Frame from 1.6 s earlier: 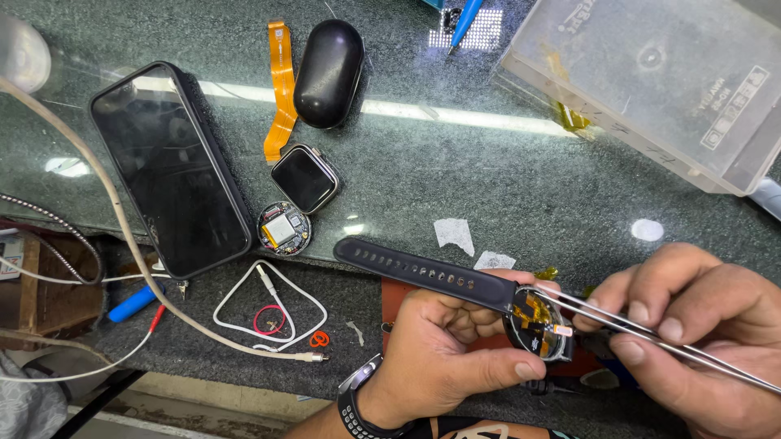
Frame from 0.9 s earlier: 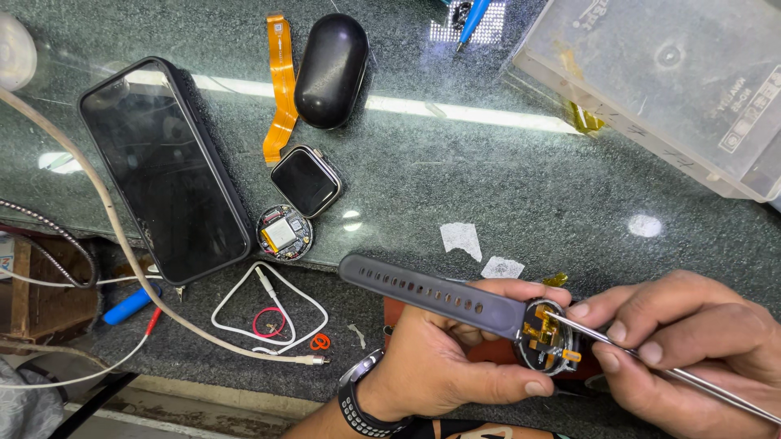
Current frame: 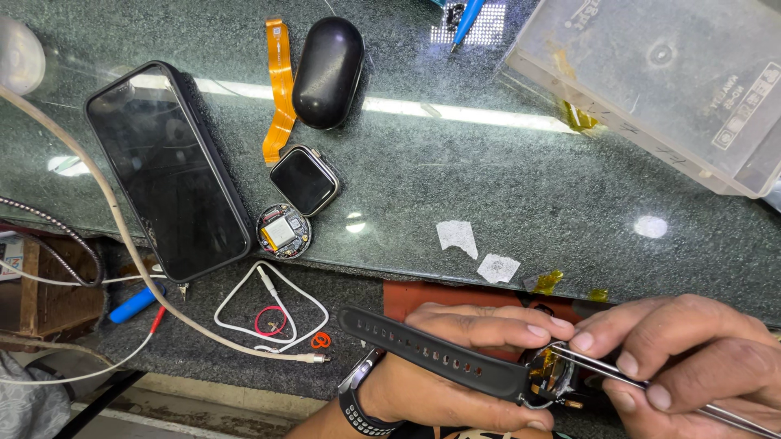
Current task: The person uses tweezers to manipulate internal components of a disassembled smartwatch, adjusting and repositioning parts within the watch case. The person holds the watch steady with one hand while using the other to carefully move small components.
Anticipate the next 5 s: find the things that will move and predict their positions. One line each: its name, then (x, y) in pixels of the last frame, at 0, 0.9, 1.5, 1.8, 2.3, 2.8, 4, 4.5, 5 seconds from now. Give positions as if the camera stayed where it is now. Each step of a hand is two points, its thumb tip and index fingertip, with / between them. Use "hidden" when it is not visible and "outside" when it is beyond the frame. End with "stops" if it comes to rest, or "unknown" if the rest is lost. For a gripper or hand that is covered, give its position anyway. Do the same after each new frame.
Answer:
opened round smartwatch with black strap: (548, 373) (560, 390) (564, 397) (565, 399) (562, 393) (562, 397) (568, 408) (557, 418) (563, 398)
metal tweezers: (665, 390) (694, 352) (649, 410) (645, 409) (633, 405) (635, 404) (647, 415) (651, 419) (654, 423)
left hand: (533, 428)/(539, 342) (523, 430)/(551, 353) (524, 430)/(546, 363) (525, 432)/(547, 367) (524, 431)/(545, 358) (522, 432)/(542, 363) outside/(543, 372) (526, 437)/(540, 404) (517, 430)/(539, 368)
right hand: (600, 371)/(654, 383) (664, 335)/(648, 305) (572, 422)/(586, 358) (572, 427)/(587, 360) (560, 419)/(582, 350) (559, 424)/(577, 353) (558, 426)/(582, 360) (565, 420)/(586, 392) (571, 426)/(598, 362)

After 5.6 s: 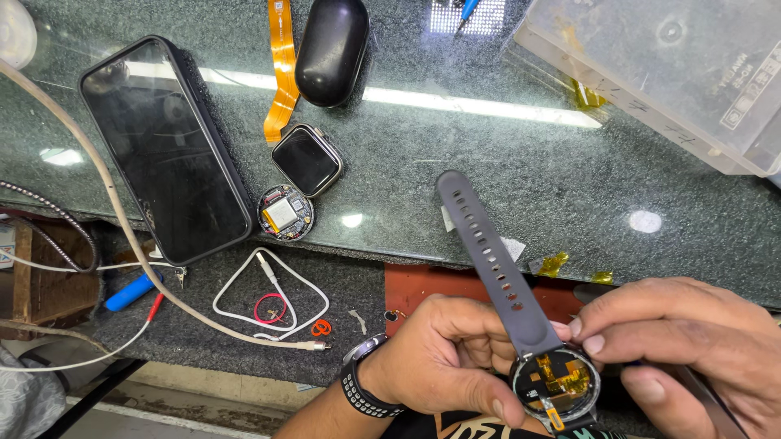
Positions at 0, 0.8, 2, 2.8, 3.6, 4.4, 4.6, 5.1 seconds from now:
opened round smartwatch with black strap: (554, 382) (554, 351) (541, 324) (544, 329) (546, 332) (539, 322) stops
metal tweezers: (700, 390) (716, 383) (680, 357) (679, 363) (666, 365) (685, 352) (684, 350) (672, 356)
left hand: (506, 410)/(548, 336) (524, 345)/(559, 310) (537, 373)/(552, 266) (538, 376)/(558, 277) (538, 374)/(562, 284) (530, 360)/(551, 275) stops
right hand: (630, 366)/(606, 347) (609, 352)/(588, 324) (598, 335)/(582, 312) (594, 342)/(583, 315) (588, 344)/(590, 322) (598, 337)/(587, 311) (591, 331)/(581, 302) (587, 333)/(582, 305)

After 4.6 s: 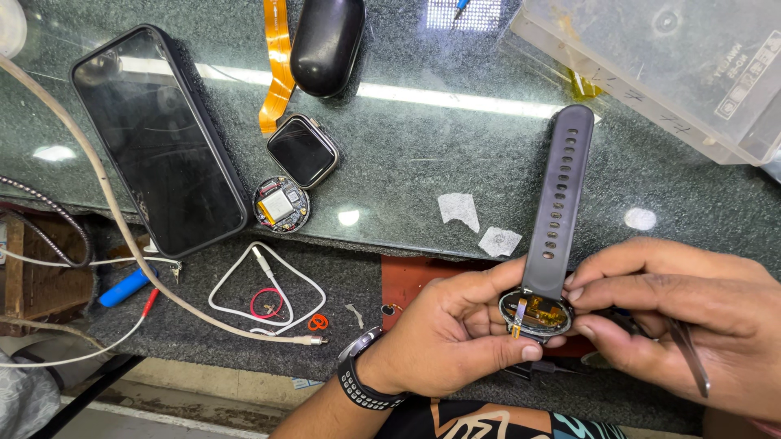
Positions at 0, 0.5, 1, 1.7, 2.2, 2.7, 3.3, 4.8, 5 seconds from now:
opened round smartwatch with black strap: (536, 312) (536, 312) (536, 308) (534, 303) (537, 306) (544, 297) (541, 271) (537, 279) (536, 279)
metal tweezers: (681, 339) (669, 345) (655, 347) (679, 318) (684, 320) (693, 307) (712, 255) (689, 274) (695, 272)
left hand: (528, 350)/(549, 263) (530, 351)/(550, 263) (528, 346)/(547, 255) (533, 338)/(560, 258) (534, 341)/(558, 258) (550, 330)/(570, 249) (549, 311)/(565, 228) (545, 314)/(564, 239) (542, 315)/(562, 243)
right hand: (588, 322)/(579, 293) (584, 324)/(579, 295) (579, 318)/(579, 293) (602, 315)/(614, 263) (591, 313)/(599, 236) (595, 294)/(625, 239) (597, 265)/(641, 214) (584, 259)/(644, 242) (591, 265)/(642, 231)

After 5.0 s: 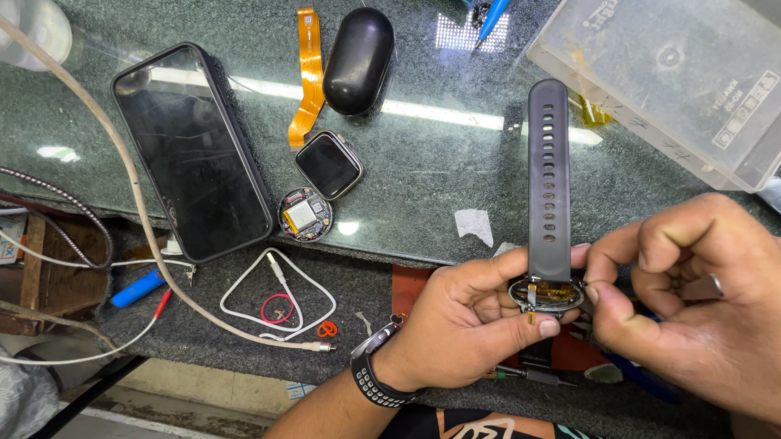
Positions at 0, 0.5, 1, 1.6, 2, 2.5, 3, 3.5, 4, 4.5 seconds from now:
metal tweezers: (693, 289) (708, 288) (735, 310) (687, 334) (707, 301) (688, 292) (696, 288) (676, 296) (693, 276) (696, 285)
tiny watch crown button: (583, 284) (589, 283) (607, 260) (599, 255) (593, 251) (592, 249) (591, 248) (591, 255) (591, 262) (592, 268)
left hand: (551, 326)/(570, 260) (550, 329)/(571, 259) (532, 339)/(561, 253) (542, 334)/(565, 252) stops
right hand: (597, 281)/(645, 250) (606, 280)/(663, 247) (619, 266)/(660, 241) (596, 275)/(599, 246) (606, 265)/(608, 246) (586, 274)/(595, 248) (597, 264)/(601, 236) (605, 265)/(586, 253) (609, 268)/(600, 243) (599, 269)/(596, 246)

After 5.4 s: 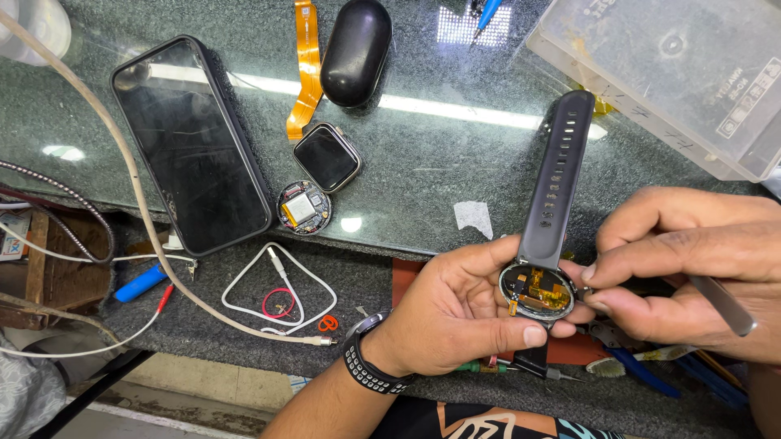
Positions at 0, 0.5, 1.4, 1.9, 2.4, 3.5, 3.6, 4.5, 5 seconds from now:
metal tweezers: (713, 294) (704, 299) (699, 309) (697, 317) (686, 337) (619, 329) (634, 319) (658, 306) (667, 330)
left hand: (540, 336)/(560, 265) (541, 336)/(560, 264) (540, 332)/(559, 262) (533, 334)/(560, 251) (538, 321)/(555, 240) (537, 321)/(547, 227) (532, 325)/(549, 231) (541, 330)/(560, 248) (538, 344)/(545, 271)
right hand: (602, 295)/(591, 271) (604, 298)/(584, 272) (598, 299)/(571, 277) (601, 292)/(582, 265) (604, 300)/(587, 268) (570, 307)/(580, 258) (576, 293)/(582, 250) (601, 265)/(586, 249) (599, 305)/(597, 268)

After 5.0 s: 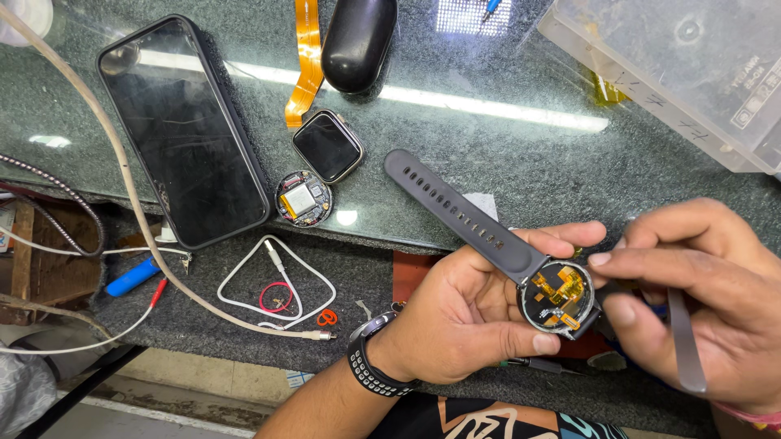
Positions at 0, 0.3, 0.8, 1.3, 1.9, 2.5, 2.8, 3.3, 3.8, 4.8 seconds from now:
opened round smartwatch with black strap: (556, 298) (557, 303) (564, 307) (562, 308) (571, 321) (561, 304) (560, 304) (578, 326) (584, 344) (588, 345)
metal tweezers: (681, 327) (684, 362) (679, 360) (677, 358) (665, 358) (679, 353) (675, 352) (673, 358) (668, 364) (669, 365)
left hand: (547, 342)/(556, 266) (552, 347)/(552, 273) (557, 352)/(556, 280) (557, 359)/(552, 284) (559, 371)/(560, 289) (552, 351)/(555, 272) (555, 349)/(558, 272) (558, 367)/(577, 292) (564, 378)/(561, 317) (569, 386)/(569, 320)
right hand: (609, 301)/(607, 262) (581, 352)/(609, 277) (587, 343)/(614, 284) (589, 348)/(610, 284) (586, 365)/(586, 274) (595, 354)/(588, 264) (593, 351)/(588, 267) (595, 369)/(600, 282) (591, 380)/(594, 300) (592, 370)/(609, 300)

